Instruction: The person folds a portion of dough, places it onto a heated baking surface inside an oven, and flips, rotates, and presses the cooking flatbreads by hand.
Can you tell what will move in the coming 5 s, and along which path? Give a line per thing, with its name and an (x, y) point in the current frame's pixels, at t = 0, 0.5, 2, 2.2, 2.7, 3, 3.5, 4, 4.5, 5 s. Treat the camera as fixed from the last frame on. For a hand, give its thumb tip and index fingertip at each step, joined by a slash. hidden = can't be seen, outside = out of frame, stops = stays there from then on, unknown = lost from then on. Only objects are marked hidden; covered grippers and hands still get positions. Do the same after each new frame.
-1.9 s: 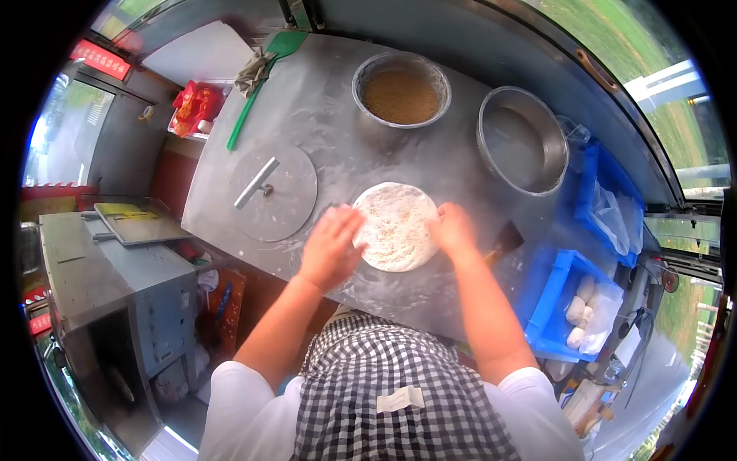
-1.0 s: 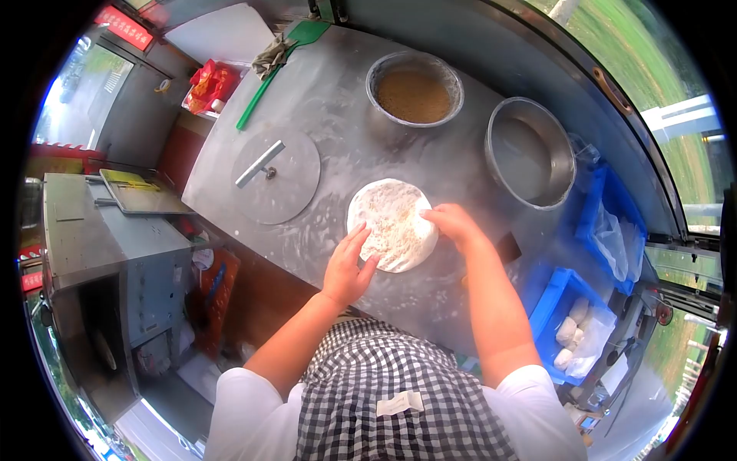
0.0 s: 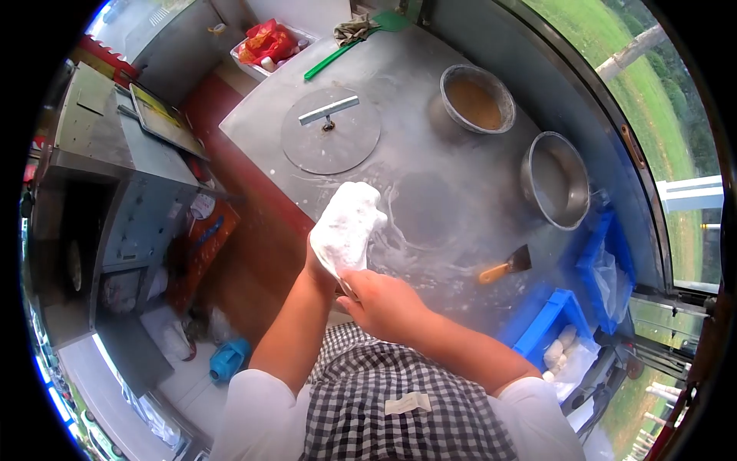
raw dough round: (347, 228) (153, 275) (62, 330) (62, 327) (58, 301) (56, 282) (71, 240) (76, 233) (81, 227) (79, 225)
round flatbread: hidden (49, 305) (51, 278) (57, 271) (56, 216) (55, 208) (55, 201) stops
left hand: (364, 221)/(365, 195) (141, 265)/(142, 239) (61, 320)/(61, 316) (61, 317)/(60, 313) (58, 290)/(57, 285) (56, 270)/(55, 265) (74, 234)/(72, 225) (79, 224)/(74, 215) (79, 226)/(72, 223) (82, 251)/(75, 241)
right hand: (345, 301)/(349, 283) (209, 331)/(207, 312) (69, 269)/(65, 255) (76, 265)/(73, 250) (74, 225)/(72, 208) (69, 216)/(69, 200) (69, 220)/(68, 213) (71, 223)/(71, 218) (72, 232)/(72, 227) (74, 233)/(73, 228)

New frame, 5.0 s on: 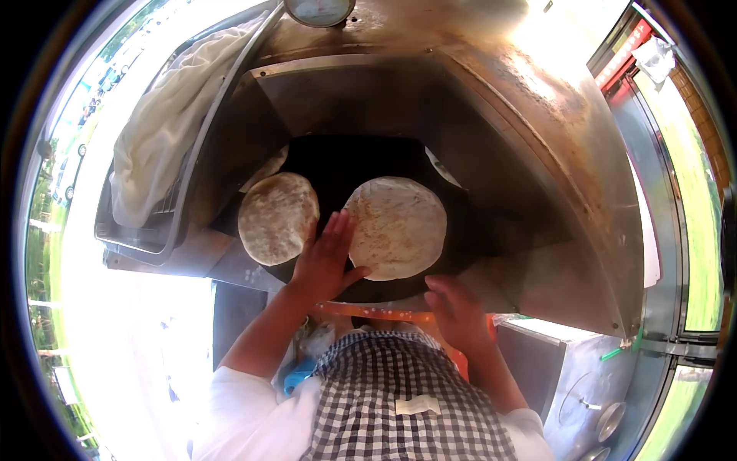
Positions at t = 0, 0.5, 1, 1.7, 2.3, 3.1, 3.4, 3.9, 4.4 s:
raw dough round: (394, 228) (401, 228) (413, 223) (430, 222) (443, 217) (456, 212) (461, 211) (459, 210) (444, 187)
left hand: (364, 273)/(353, 225) (369, 296)/(369, 246) (410, 306)/(415, 257) (410, 251)/(397, 207) (406, 255)/(392, 205) (439, 288)/(445, 242) (429, 272)/(430, 229) (434, 242)/(423, 198) (413, 222)/(403, 183)
right hand: (429, 296)/(432, 281) (427, 297)/(429, 282) (438, 296)/(442, 281) (456, 294)/(458, 281) (463, 296)/(467, 283) (469, 296)/(473, 284) (472, 300)/(475, 288) stops

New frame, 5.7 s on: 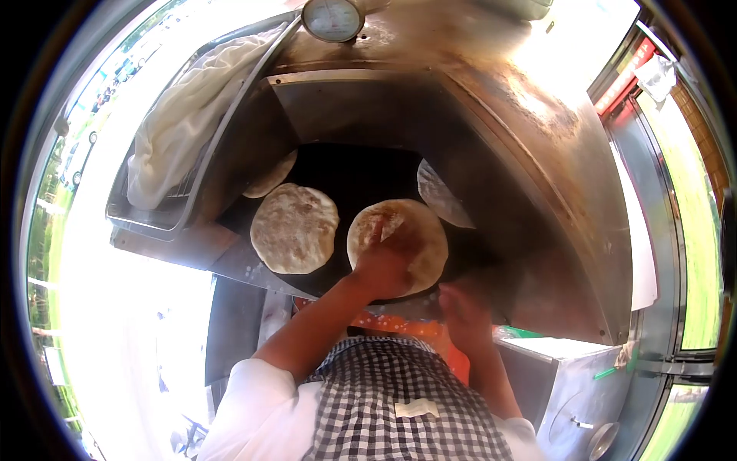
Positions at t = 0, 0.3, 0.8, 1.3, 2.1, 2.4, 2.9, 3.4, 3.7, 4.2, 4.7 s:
round flatbread: (397, 248) (394, 249) (386, 253) (363, 240) stops
round flatbread: (294, 228) (294, 228) (294, 228) (293, 244) (306, 259) (312, 259) (391, 248) stops
round flatbread: (272, 176) (272, 176) (272, 176) (272, 176) (272, 176) (272, 176) (272, 176) (260, 211) (260, 213) (276, 217) (279, 246)
left hand: (406, 274)/(423, 242) (393, 272)/(404, 237) (381, 277)/(386, 240) (334, 245)/(309, 215) (333, 279)/(349, 240) (329, 259)/(331, 224) (297, 250)/(290, 224) (260, 253)/(250, 233) (267, 242)/(257, 222) (305, 201)/(291, 181) (303, 250)/(302, 222)
right hand: (443, 299)/(445, 290) (440, 296)/(441, 285) (432, 296)/(434, 285) (430, 300)/(432, 290) (414, 302)/(417, 290) (415, 301)/(417, 288) (411, 295)/(411, 283) (398, 293)/(398, 281) (396, 295)/(397, 283) (406, 306)/(407, 294) (408, 307)/(410, 295)

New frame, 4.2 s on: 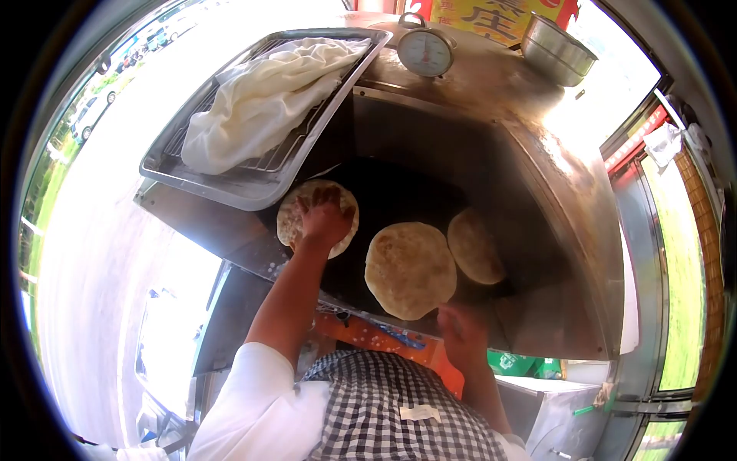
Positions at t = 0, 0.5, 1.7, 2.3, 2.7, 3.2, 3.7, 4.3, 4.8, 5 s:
round flatbread: (318, 219) (324, 246) (360, 251) (365, 258) (386, 262) (397, 267) (383, 282) stops
round flatbread: hidden (325, 190) (325, 190) (325, 190) (325, 190) (325, 190) (325, 190) (300, 216) (308, 217) (310, 219)
left hand: (349, 210)/(337, 189) (341, 256)/(344, 229) (331, 246)/(328, 224) (318, 269)/(319, 252) (336, 283)/(340, 267) (342, 287)/(347, 271) (335, 292)/(338, 274) (316, 254)/(311, 231) (324, 224)/(312, 196) (321, 235)/(320, 205)
right hand: (441, 318)/(443, 308) (442, 319)/(444, 310) (441, 318)/(443, 308) (434, 318)/(437, 306) (433, 323)/(437, 309) (429, 328)/(434, 314) (415, 330)/(421, 315) (412, 334)/(417, 319) (417, 338)/(424, 323) (418, 337)/(426, 323)

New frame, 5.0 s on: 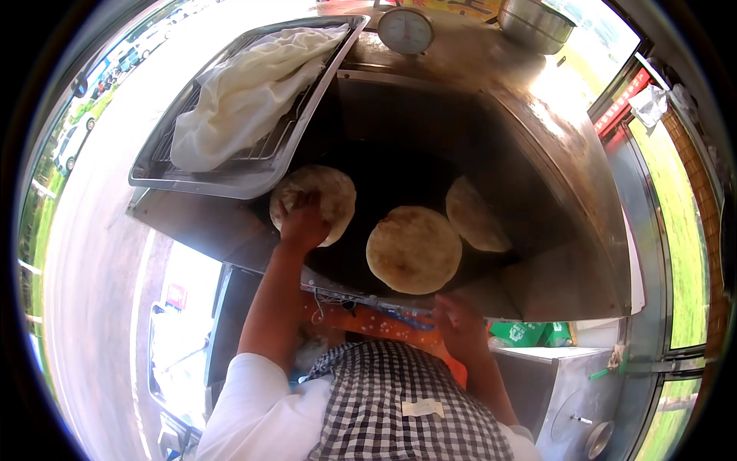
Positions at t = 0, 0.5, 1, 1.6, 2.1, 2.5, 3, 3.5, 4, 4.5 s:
round flatbread: (313, 205) (327, 223) (346, 231) (367, 234) (370, 236) (425, 251) stops
round flatbread: hidden (315, 170) (315, 170) (315, 170) (315, 170) (315, 170) (315, 170) (315, 170) (315, 170) (310, 207)
left hand: (323, 223)/(319, 194) (340, 230)/(335, 201) (353, 238)/(370, 211) (332, 223)/(338, 205) (321, 223)/(325, 209) (299, 245)/(301, 237) (285, 253)/(286, 248) (283, 262)/(283, 257) (307, 271)/(305, 264) (334, 234)/(331, 215)
right hand: (435, 313)/(441, 298) (434, 307)/(439, 290) (439, 307)/(444, 289) (442, 309)/(447, 296) (434, 308)/(439, 294) (429, 308)/(433, 293) (408, 309)/(412, 294) (405, 319)/(409, 304) (442, 328)/(446, 312) (468, 334)/(473, 320)

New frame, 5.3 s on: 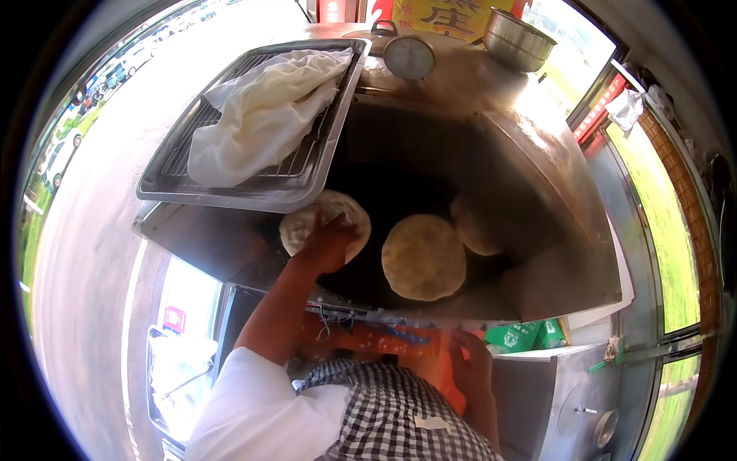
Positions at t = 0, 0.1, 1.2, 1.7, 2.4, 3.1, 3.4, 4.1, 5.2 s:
round flatbread: (325, 228) (336, 239) (359, 252) (368, 254) (388, 259) (403, 263) (419, 265) (454, 274) (454, 274)
left hand: (339, 247)/(353, 229) (330, 256)/(349, 244) (365, 234)/(376, 220) (315, 260)/(320, 252) (356, 293)/(362, 278) (365, 301)/(371, 286) (372, 298)/(376, 284) (360, 295)/(363, 294) (359, 270)/(351, 250)
right hand: (451, 343)/(455, 331) (448, 341)/(452, 330) (448, 334)/(455, 323) (445, 332)/(450, 320) (451, 331)/(456, 319) (458, 331)/(463, 318) (462, 331)/(467, 318) stops

